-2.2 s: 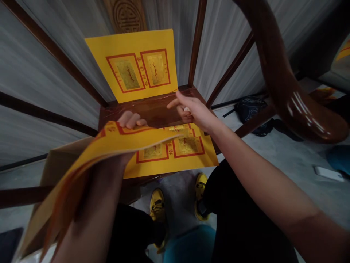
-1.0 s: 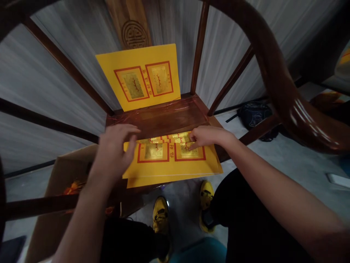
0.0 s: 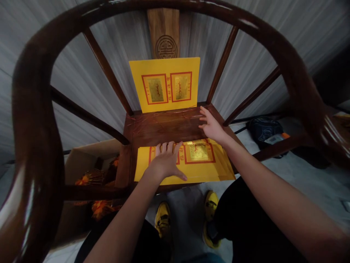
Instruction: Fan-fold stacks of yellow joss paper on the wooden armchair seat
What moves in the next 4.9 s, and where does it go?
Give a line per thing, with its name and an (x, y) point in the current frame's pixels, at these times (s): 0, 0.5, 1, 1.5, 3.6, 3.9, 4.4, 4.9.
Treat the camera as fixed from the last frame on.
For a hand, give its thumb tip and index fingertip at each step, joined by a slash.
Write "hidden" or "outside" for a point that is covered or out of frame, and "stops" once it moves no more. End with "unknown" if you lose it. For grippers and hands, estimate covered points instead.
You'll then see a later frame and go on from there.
stack of folded yellow joss paper: (183, 161) (183, 162) (186, 168) (183, 168) (176, 167) (177, 168) (182, 176) (183, 145)
small white paper scrap: hidden hidden (201, 141) hidden hidden (195, 205) stops
left hand: (186, 181)/(181, 142) (188, 185)/(182, 144) (185, 192)/(186, 151) (184, 190)/(183, 149) (171, 197)/(175, 153) (169, 197)/(177, 154) (167, 195)/(181, 157) (155, 157)/(161, 150)
right hand: (201, 127)/(198, 108) (202, 130)/(200, 133) (191, 139)/(193, 140) (196, 142)/(198, 142) (193, 220)/(189, 215) (215, 165)/(204, 151) (199, 173)/(197, 157) (208, 141)/(210, 137)

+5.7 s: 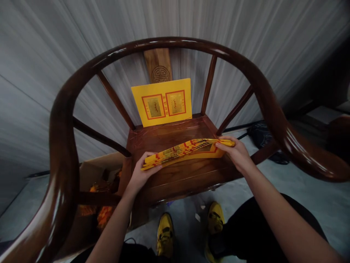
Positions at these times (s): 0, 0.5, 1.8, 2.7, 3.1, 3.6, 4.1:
stack of folded yellow joss paper: (187, 150) (183, 153) (177, 152) (178, 154) (178, 154) (178, 154) (180, 159)
left hand: (162, 165)/(156, 159) (160, 164)/(155, 159) (156, 163)/(149, 156) (159, 165)/(153, 159) (158, 165)/(151, 159) (159, 166)/(154, 158) (154, 163)/(153, 165)
right hand: (215, 144)/(219, 139) (209, 153)/(210, 147) (204, 155)/(205, 147) (203, 156)/(205, 147) (204, 155)/(205, 146) (201, 155)/(203, 146) (206, 151)/(209, 151)

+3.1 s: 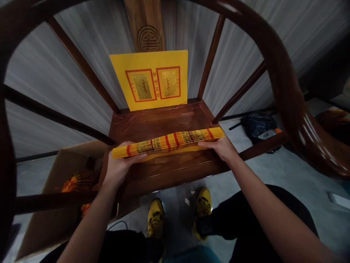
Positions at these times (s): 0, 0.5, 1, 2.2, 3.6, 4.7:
stack of folded yellow joss paper: (170, 142) (170, 142) (172, 148) (171, 157) stops
left hand: (146, 156)/(137, 149) (146, 156)/(141, 147) (141, 153)/(139, 155) (177, 162)/(181, 150) (170, 171)/(170, 148) (180, 156)/(177, 142)
right hand: (199, 144)/(201, 135) (196, 145)/(199, 135) (201, 140)/(204, 140) (201, 151)/(202, 152) (180, 158)/(177, 144) (190, 150)/(184, 138)

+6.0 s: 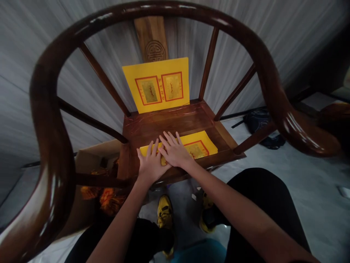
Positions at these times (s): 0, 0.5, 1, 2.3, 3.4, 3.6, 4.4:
left hand: (173, 160)/(164, 145) (172, 159)/(165, 143) (175, 163)/(165, 144) (176, 164)/(167, 145) (177, 162)/(168, 145) (179, 167)/(167, 146) (152, 163)/(156, 160)
right hand: (162, 149)/(163, 137) (191, 145)/(192, 132) (193, 146)/(194, 132) (195, 161)/(184, 144) (193, 147)/(191, 136) (194, 148)/(191, 137) (196, 144)/(191, 144)

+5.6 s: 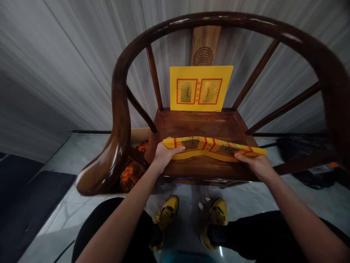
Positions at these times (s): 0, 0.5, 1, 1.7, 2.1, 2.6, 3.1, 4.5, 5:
stack of folded yellow joss paper: (209, 147) (205, 149) (198, 162) (200, 162) (198, 163) (198, 162) (196, 162) (203, 158) (199, 162)
left hand: (186, 148)/(179, 145) (181, 152)/(177, 145) (174, 164)/(167, 143) (195, 161)/(199, 147) (196, 161)/(196, 147) (192, 160)/(191, 145) (179, 155)/(176, 142) (174, 155)/(175, 159) (169, 167)/(178, 156)
right hand: (235, 155)/(236, 153) (228, 147)/(228, 143) (204, 161)/(197, 146) (196, 165)/(193, 149) (217, 159)/(221, 143) (204, 161)/(203, 146) (207, 168)/(212, 146) (226, 159)/(231, 160) (228, 170)/(216, 160)

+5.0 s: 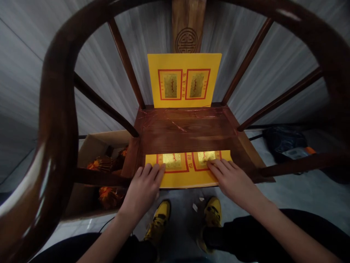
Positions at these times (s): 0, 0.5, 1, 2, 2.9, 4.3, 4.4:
left hand: (154, 179)/(164, 163) (180, 170)/(167, 166) (183, 163)/(185, 150) (189, 191)/(198, 161) (177, 191)/(182, 155) (170, 166)/(175, 158) (171, 165)/(175, 159)
right hand: (222, 174)/(208, 163) (183, 168)/(186, 147) (196, 163)/(200, 146) (215, 184)/(209, 156) (214, 185)/(211, 156) (213, 170)/(212, 156) (214, 171)/(214, 159)

